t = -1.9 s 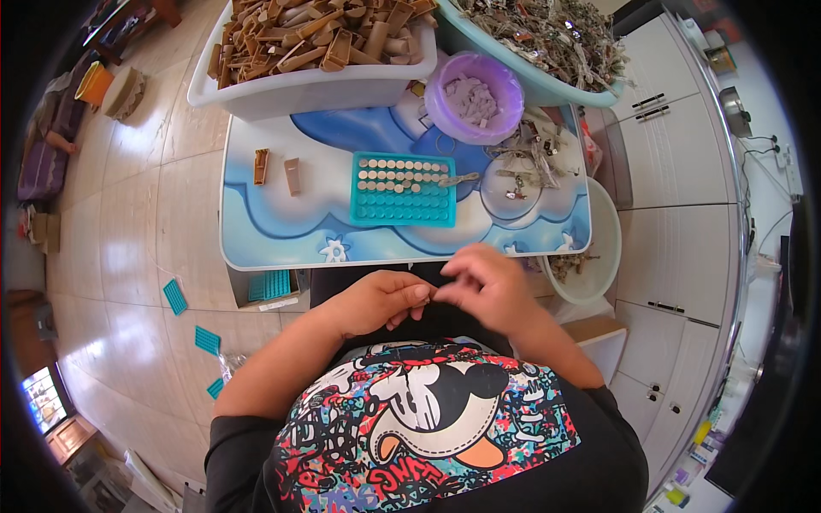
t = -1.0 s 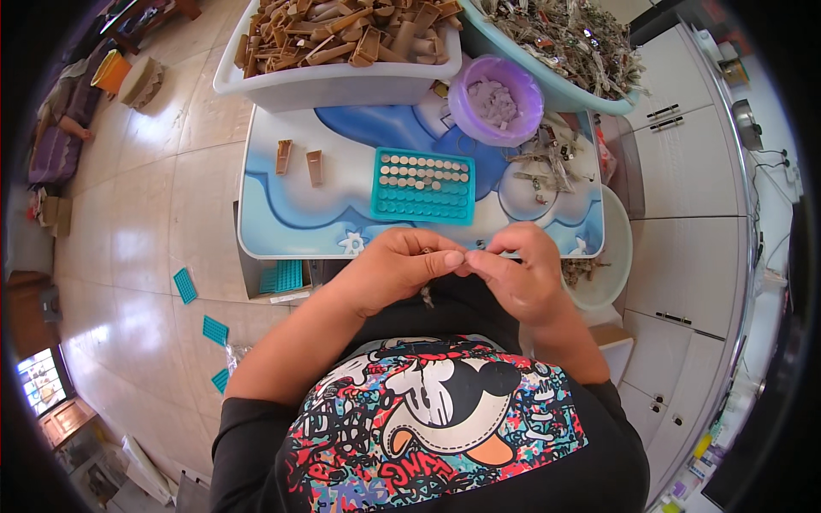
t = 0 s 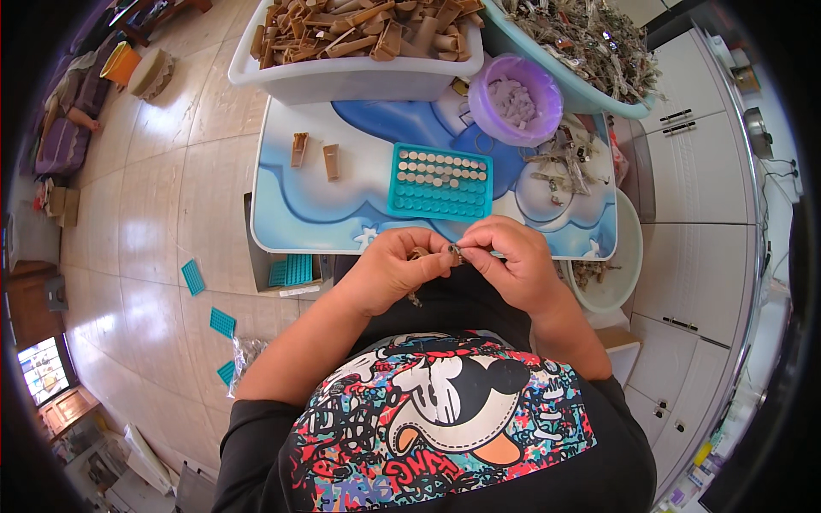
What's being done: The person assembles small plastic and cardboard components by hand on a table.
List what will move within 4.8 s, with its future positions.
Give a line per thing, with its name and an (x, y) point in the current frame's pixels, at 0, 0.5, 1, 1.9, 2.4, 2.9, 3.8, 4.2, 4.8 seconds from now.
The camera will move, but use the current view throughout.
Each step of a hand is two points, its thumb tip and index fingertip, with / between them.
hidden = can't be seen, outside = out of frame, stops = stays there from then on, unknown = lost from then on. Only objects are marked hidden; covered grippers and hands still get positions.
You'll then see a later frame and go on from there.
brown plastic casing base: (421, 254) (431, 245) (435, 248) (418, 217) (415, 215) (405, 215) (422, 245) (417, 232) (417, 233)
bundled LED light string: (416, 298) (417, 292) (403, 292) hidden hidden (437, 262) (411, 295) (428, 279) (431, 279)
left hand: (452, 255)/(451, 260) (411, 215)/(437, 214) (423, 225)/(443, 216) (408, 214)/(411, 192) (404, 213)/(405, 188) (389, 203)/(399, 186) (420, 238)/(429, 224) (410, 220)/(419, 207) (408, 222)/(416, 208)
right hand: (468, 251)/(469, 244) (447, 240)/(453, 233) (446, 232)/(453, 227) (409, 258)/(434, 198) (403, 258)/(428, 191) (433, 252)/(438, 224) (441, 237)/(442, 228) (462, 191)/(466, 184) (434, 222)/(435, 212)

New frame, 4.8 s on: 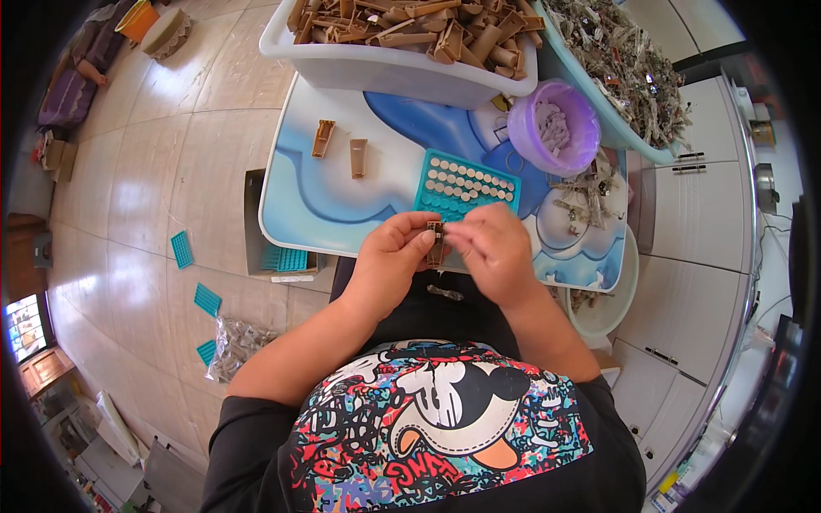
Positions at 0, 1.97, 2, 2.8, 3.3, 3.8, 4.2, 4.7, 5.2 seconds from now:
brown plastic casing base: (435, 244) (436, 244) (436, 244) (430, 251) (405, 249) stops
brown plastic casing cover: (358, 156) (358, 156) (358, 156) (358, 156) (358, 156) (358, 148) (368, 146) (385, 142) (418, 139)
bundled LED light string: (444, 292) (443, 289) (442, 290) (434, 294) (421, 307) stops
left hand: (429, 232)/(437, 218) (432, 231)/(440, 219) (432, 231)/(441, 219) (421, 224)/(435, 213) (404, 234)/(417, 224) (408, 237)/(418, 227) (409, 236)/(420, 230) (400, 233)/(422, 222) (409, 232)/(420, 225)
right hand: (456, 237)/(460, 227) (450, 234)/(459, 226) (448, 234)/(457, 227) (436, 235)/(437, 229) (376, 166)/(377, 131) (358, 165)/(355, 133) (363, 152)/(357, 133) (381, 138)/(376, 124) (412, 134)/(409, 116)

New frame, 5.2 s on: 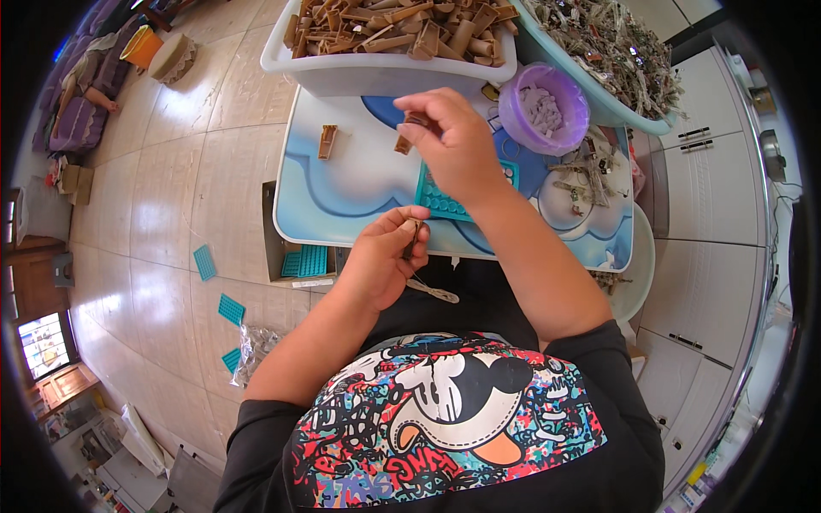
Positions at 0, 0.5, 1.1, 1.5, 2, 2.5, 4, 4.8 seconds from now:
brown plastic casing base: (412, 239) (421, 235) (441, 241) (442, 244) (446, 237) (459, 243) stops
brown plastic casing cover: (409, 132) (486, 176) (547, 219) (453, 245) (451, 232) (461, 239) (450, 240) (455, 243)
bundled LED light string: (435, 291) (434, 291) (453, 287) (452, 290) (448, 285) hidden (449, 283) (454, 284)
small translucent plastic tab: hidden hidden hidden hidden hidden hidden (539, 95) (472, 231)
left hand: (412, 222)/(423, 215) (418, 210)/(430, 209) (435, 213)/(451, 208) (423, 205)/(461, 213) (448, 224)/(464, 212) (465, 256)/(460, 204) (442, 219)/(462, 216) (446, 215)/(473, 220)
right hand: (404, 129)/(399, 113) (561, 203)/(561, 188) (539, 241)/(555, 196) (455, 272)/(460, 207) (451, 265)/(455, 206) (474, 240)/(470, 214) (546, 101)/(546, 97) (490, 240)/(485, 221)

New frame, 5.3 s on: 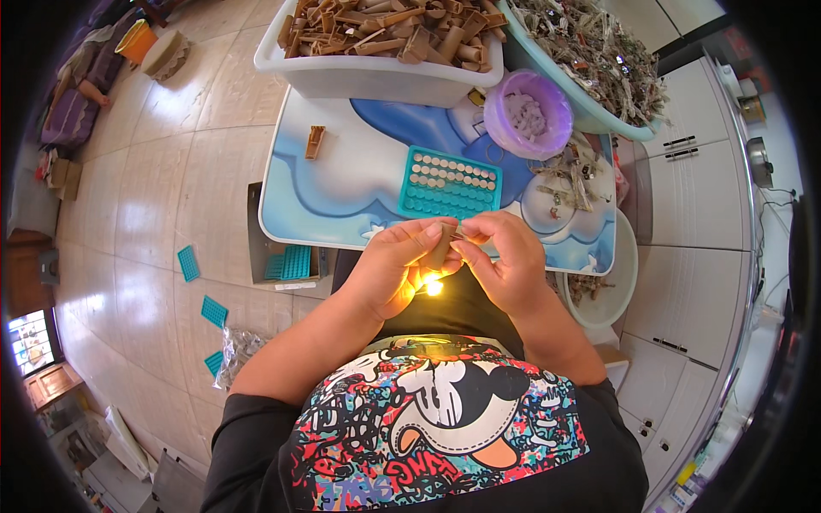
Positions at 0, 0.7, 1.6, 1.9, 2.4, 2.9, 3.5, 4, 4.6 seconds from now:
brown plastic casing base: (437, 248) (440, 251) (643, 274) hidden hidden hidden hidden hidden hidden
brown plastic casing cover: (439, 245) (442, 248) (644, 272) hidden hidden hidden hidden hidden hidden
brown plastic casing base: (314, 141) (314, 141) (314, 141) (310, 139) (330, 171) (390, 212) (453, 256) (435, 234) (444, 245)
bundled LED light string: (434, 286) (432, 289) (612, 278) hidden hidden hidden hidden hidden hidden
bundled LED light string: hidden hidden (549, 198) (549, 198) (563, 205) (528, 220) (474, 243) (413, 327) (405, 314)
left hand: (435, 223)/(459, 226) (435, 226)/(455, 226) (306, 128)/(284, 121) (317, 140)/(301, 137) (332, 163)/(337, 145) (486, 259)/(498, 234) (476, 261)/(470, 245) (426, 201)/(451, 202) (435, 217)/(460, 216)
right hand: (462, 243)/(470, 228) (466, 244)/(473, 238) (662, 279)/(652, 264) (638, 267)/(642, 265) (566, 219)/(575, 213) (526, 254)/(520, 239) (498, 250)/(503, 242) (470, 249)/(479, 242) (465, 227)/(466, 222)

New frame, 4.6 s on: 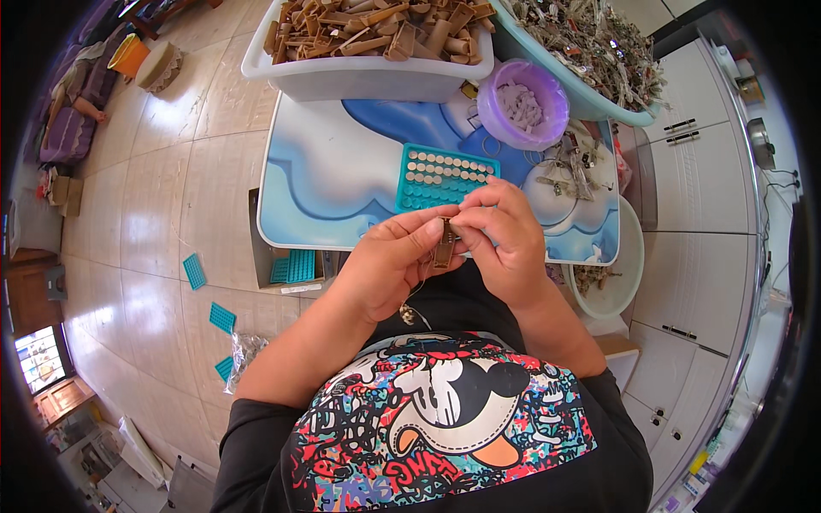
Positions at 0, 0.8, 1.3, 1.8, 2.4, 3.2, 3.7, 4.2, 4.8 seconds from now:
brown plastic casing base: (443, 244) (420, 216) (415, 215) (410, 225) (407, 214) stops
bundled LED light string: (409, 314) (438, 284) (439, 256) (422, 283) (424, 275) (428, 271) stops
silver button battery: hidden hidden hidden hidden hidden (427, 179) (431, 181) (407, 199) (409, 201)
left hand: (432, 216)/(459, 214) (412, 203)/(418, 189) (402, 200)/(413, 190) (399, 206)/(412, 199) (395, 195)/(410, 192) unknown
right hand: (464, 225)/(465, 219) (430, 256)/(441, 231) (434, 253)/(427, 237) (432, 238)/(427, 226) (430, 203)/(437, 196) (437, 187)/(437, 178) (438, 184)/(441, 177) (417, 206)/(418, 197) (422, 196)/(427, 188)

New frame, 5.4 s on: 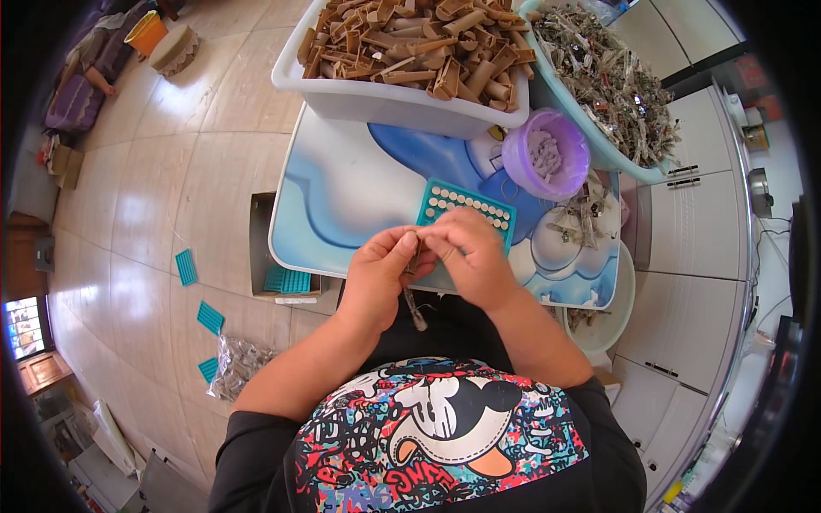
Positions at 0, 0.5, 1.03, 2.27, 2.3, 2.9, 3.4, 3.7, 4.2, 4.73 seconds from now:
brown plastic casing base: (414, 256) (418, 261) (425, 266) (446, 274) (442, 273) (441, 262) (439, 262) (449, 273) (449, 276) (457, 270)
brown plastic casing cover: hidden hidden hidden (466, 278) (469, 278) (459, 326) (478, 324) (473, 279) (454, 276) (461, 266)
bundled LED light string: (416, 312) (406, 311) (414, 320) (435, 331) (436, 331) (443, 321) (448, 311) (448, 329) stops
left hand: (409, 233)/(421, 231) (416, 235)/(428, 236) (423, 239)/(436, 242) (437, 251)/(452, 246) (438, 252)/(452, 245) (439, 253)/(446, 234) (433, 249)/(443, 234) (437, 252)/(455, 243) (442, 253)/(464, 246) (465, 275)/(463, 236)
right hand: (428, 244)/(432, 238) (458, 94)/(460, 89) (553, 238)/(556, 234) (455, 308)/(480, 247) (456, 307)/(482, 246) (457, 350)/(440, 306) (479, 349)/(473, 298) (465, 307)/(488, 248) (446, 306)/(464, 249) (447, 303)/(478, 243)

